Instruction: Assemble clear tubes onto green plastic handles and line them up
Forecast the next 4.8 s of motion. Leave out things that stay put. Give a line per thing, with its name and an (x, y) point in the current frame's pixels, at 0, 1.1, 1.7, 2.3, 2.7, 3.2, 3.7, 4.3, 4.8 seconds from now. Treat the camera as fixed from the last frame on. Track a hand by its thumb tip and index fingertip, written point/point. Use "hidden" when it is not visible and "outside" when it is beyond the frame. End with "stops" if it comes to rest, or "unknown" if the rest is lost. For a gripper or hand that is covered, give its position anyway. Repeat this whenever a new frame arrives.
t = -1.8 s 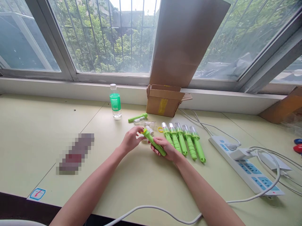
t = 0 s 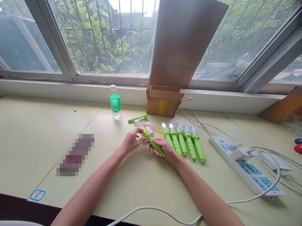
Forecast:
right hand: (152, 139)/(148, 144) (151, 140)/(147, 144) (150, 142)/(149, 141) (152, 140)/(148, 141) (147, 142)/(149, 140) (150, 140)/(148, 143) stops

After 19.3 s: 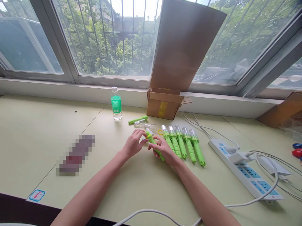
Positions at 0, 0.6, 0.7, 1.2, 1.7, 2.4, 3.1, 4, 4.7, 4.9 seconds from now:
left hand: (147, 141)/(147, 138) (145, 141)/(146, 139) (145, 140)/(145, 139) (146, 140)/(145, 138) (146, 140)/(145, 138) (147, 140)/(146, 137) (146, 140)/(146, 139) (137, 128)/(140, 131) (138, 130)/(137, 131) (138, 130)/(137, 130)

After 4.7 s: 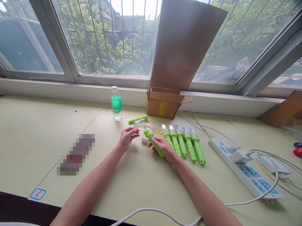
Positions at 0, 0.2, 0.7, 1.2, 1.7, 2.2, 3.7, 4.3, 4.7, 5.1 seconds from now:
clear tube with white base: (145, 141) (145, 141) (145, 141) (145, 141) (145, 141) (148, 142) (134, 127) (139, 128) stops
left hand: (138, 129)/(138, 130) (138, 129)/(137, 130) (137, 129)/(137, 129) (136, 128)/(137, 129) (143, 134)/(142, 127) (146, 145)/(149, 142) (134, 128)/(131, 122) (140, 129)/(137, 124) stops
right hand: (153, 140)/(150, 144) (153, 140)/(150, 144) (153, 140)/(150, 144) (153, 140)/(150, 144) (158, 135)/(153, 137) (157, 136)/(155, 140) (150, 141)/(149, 134) stops

